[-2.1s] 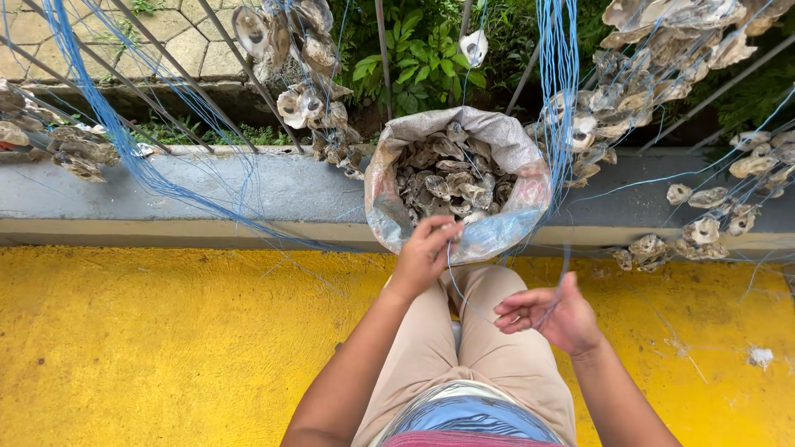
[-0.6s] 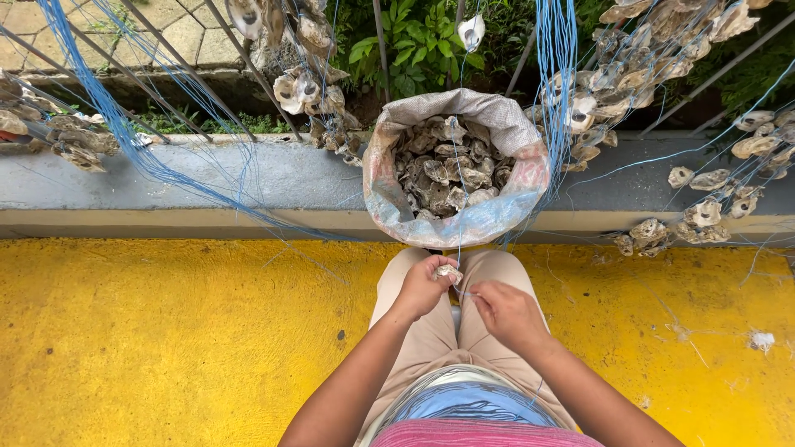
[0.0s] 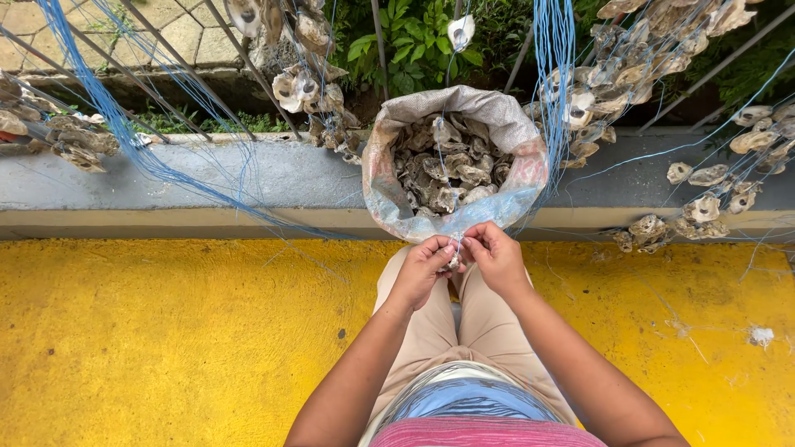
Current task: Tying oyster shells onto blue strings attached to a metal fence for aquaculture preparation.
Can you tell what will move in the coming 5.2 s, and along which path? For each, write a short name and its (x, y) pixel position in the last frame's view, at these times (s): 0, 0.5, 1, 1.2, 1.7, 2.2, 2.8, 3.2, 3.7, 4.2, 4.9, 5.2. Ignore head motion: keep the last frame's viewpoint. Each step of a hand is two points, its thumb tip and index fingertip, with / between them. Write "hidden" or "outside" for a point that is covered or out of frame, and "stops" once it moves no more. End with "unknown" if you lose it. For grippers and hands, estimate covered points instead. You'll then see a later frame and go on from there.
blue string with tied shells: (456, 236) (456, 228) (457, 231) (454, 228) (457, 225) (453, 219) (451, 218) (451, 207) (446, 211) (448, 210) (446, 206) (445, 233)
small white oyster shell: (453, 258) (450, 252) (454, 253) (457, 248) (452, 246) (451, 244) (449, 241) (442, 201) (447, 201) (443, 197) (437, 193) (402, 179)
left hand: (452, 248)/(460, 250) (460, 244)/(461, 242) (454, 237)/(456, 242) (454, 236)/(457, 242) (456, 234)/(454, 235) (456, 235)/(452, 232) (451, 235)/(449, 229) (449, 206)/(456, 210) (438, 204)/(441, 211) (447, 211)/(445, 218) (446, 204)/(446, 214) (427, 197)/(430, 206)
right hand: (464, 242)/(465, 240) (467, 239)/(461, 238) (465, 236)/(474, 229) (465, 239)/(468, 235) (466, 236)/(474, 233) (472, 237)/(470, 233) (468, 233)/(467, 237) (461, 223)/(463, 229) (460, 237)/(461, 236) (469, 217)/(470, 218) (504, 231)/(484, 221) (488, 304)/(465, 290)

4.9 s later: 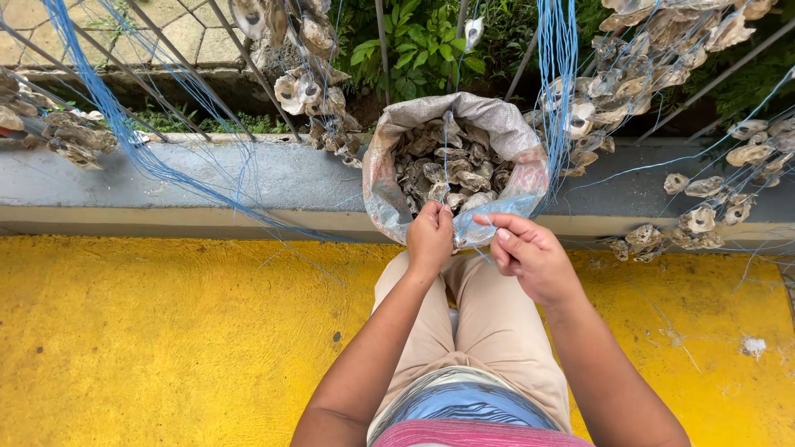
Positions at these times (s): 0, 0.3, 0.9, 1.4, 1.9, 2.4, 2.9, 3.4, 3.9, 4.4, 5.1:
blue string with tied shells: (447, 206) (446, 232) (439, 211) (450, 214) (454, 215) (441, 209) (449, 226) (463, 210) (460, 208) (518, 199) (543, 210)
small white oyster shell: (439, 192) (404, 178) (418, 189) (446, 200) (455, 194) (455, 237) (443, 241) (451, 204) (458, 192) (489, 186) hidden
left hand: (446, 204)/(447, 214) (428, 196)/(430, 205) (441, 217)/(437, 222) (448, 217)/(449, 214) (453, 218)/(463, 222) (444, 214)/(459, 217) (442, 196)/(453, 210) (445, 159)/(457, 167) (456, 142)/(460, 155) (450, 135)/(456, 146) (424, 202)/(421, 198)
right hand: (505, 232)/(485, 222) (487, 305)/(464, 290) (512, 259)/(490, 244) (454, 224)/(453, 231) (455, 239)/(456, 239) (463, 258)/(461, 257) (462, 272)/(459, 269) (475, 241)/(471, 234) (471, 239)/(467, 238) (580, 227)/(569, 211) (577, 223)/(572, 214)

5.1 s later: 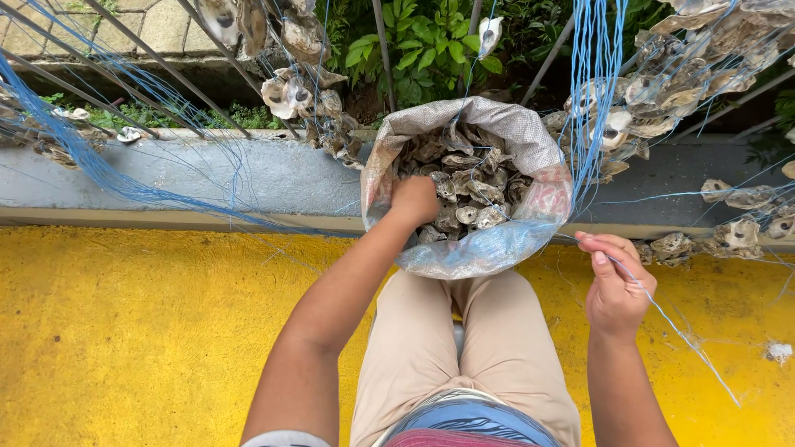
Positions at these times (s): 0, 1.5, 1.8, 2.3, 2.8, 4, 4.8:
blue string with tied shells: (556, 235) (473, 202) (472, 198) (475, 264) (478, 281) (469, 274) (471, 285)
oval gray-brown oyster shell: hidden (419, 204) (449, 218) (470, 278) (478, 317) (464, 314) (467, 327)
left hand: (428, 205)/(425, 200) (409, 183)/(418, 180) (436, 196)/(440, 190) (463, 261)/(463, 252) (477, 302)/(482, 285) (461, 291)/(471, 298) (463, 300)/(472, 308)
right hand: (594, 252)/(588, 242) (493, 211)/(484, 203) (471, 215)/(464, 199) (491, 293)/(482, 288) (518, 374)/(506, 369) (518, 272)/(508, 269) (485, 273)/(485, 267)

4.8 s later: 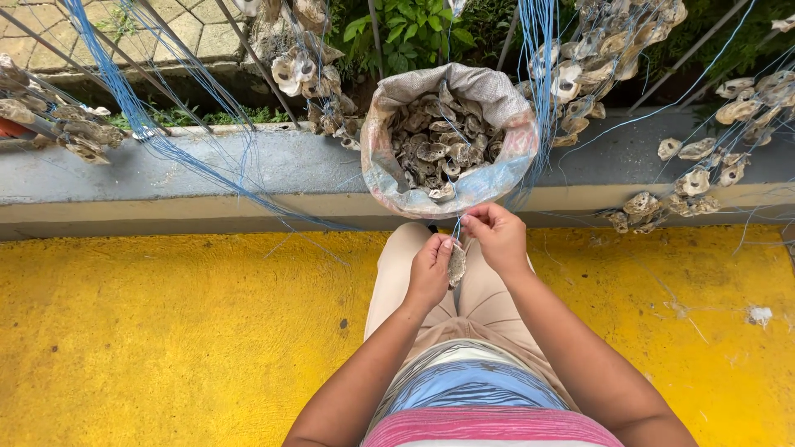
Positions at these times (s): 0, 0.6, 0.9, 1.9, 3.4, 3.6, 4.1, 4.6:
blue string with tied shells: (457, 226) (461, 222) (458, 225) (473, 230) (463, 227) (461, 224) (449, 223) (449, 217)
oval gray-brown oyster shell: (456, 264) (460, 261) (459, 256) (472, 272) (468, 269) (467, 269) (456, 258) (455, 268)
left hand: (450, 240)/(459, 247) (450, 236)/(449, 238) (450, 233)/(454, 237) (468, 242)/(478, 243) (460, 243)/(473, 239) (462, 232)/(472, 236) (447, 222)/(459, 230) (450, 220)/(458, 229)
right hand: (468, 214)/(468, 209) (471, 221)/(480, 212) (468, 221)/(477, 214) (503, 247)/(499, 249) (468, 238)/(472, 235) (466, 240)/(469, 236) (473, 266)/(486, 271) (491, 259)/(489, 281)

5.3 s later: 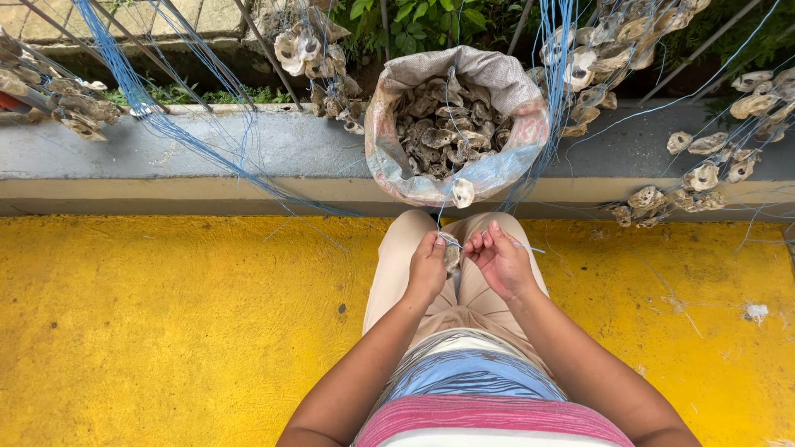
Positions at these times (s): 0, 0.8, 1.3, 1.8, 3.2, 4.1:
blue string with tied shells: (440, 220) (442, 214) (443, 233) (451, 235) (438, 232) (436, 233)
oval gray-brown oyster shell: (451, 256) (454, 256) (452, 281) (434, 304) (448, 279) (433, 295)
left hand: (440, 236)/(449, 238) (448, 223)/(457, 231) (452, 250)/(462, 253) (441, 282)/(444, 278) (435, 240)/(446, 244) (446, 269)/(445, 271)
right hand: (498, 220)/(492, 242) (486, 224)/(481, 232) (488, 245)/(488, 231) (460, 254)/(455, 248) (476, 214)/(453, 226) (445, 251)/(437, 254)

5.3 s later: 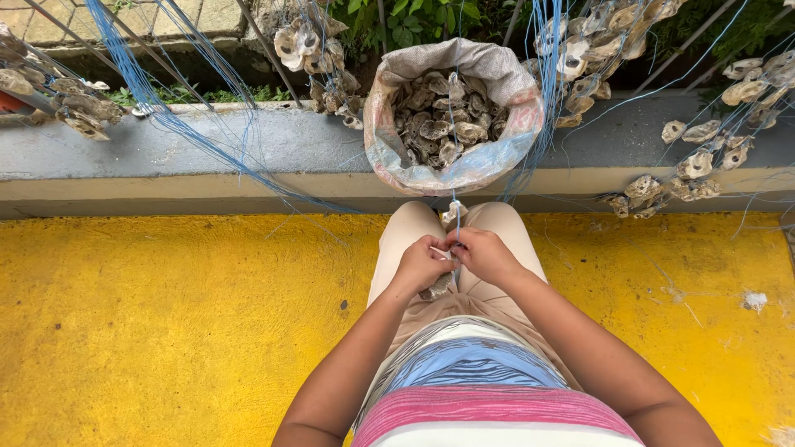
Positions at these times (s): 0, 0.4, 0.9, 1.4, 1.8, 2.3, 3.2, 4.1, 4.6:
blue string with tied shells: (458, 222) (461, 220) (461, 219) (446, 216) (449, 207) (449, 206) (446, 219) (443, 223) (435, 207)
oval gray-brown oyster shell: (439, 286) (433, 282) (438, 280) (443, 273) (439, 262) (438, 244) (438, 212) (442, 251) (413, 238)
left hand: (454, 260)/(446, 248) (454, 258)/(447, 259) (456, 251)/(451, 250) (454, 239)/(453, 230) (447, 211)/(453, 215) (441, 189)/(446, 192) (419, 178)/(426, 181) (432, 185)/(434, 191) (410, 252)/(416, 256)
right hand: (453, 249)/(448, 243) (461, 255)/(447, 247) (457, 244)/(455, 240) (455, 233)/(448, 220) (455, 225)/(459, 212) (464, 214)/(465, 206) (466, 243)/(465, 241) (491, 242)/(493, 253) (469, 132)/(473, 116)

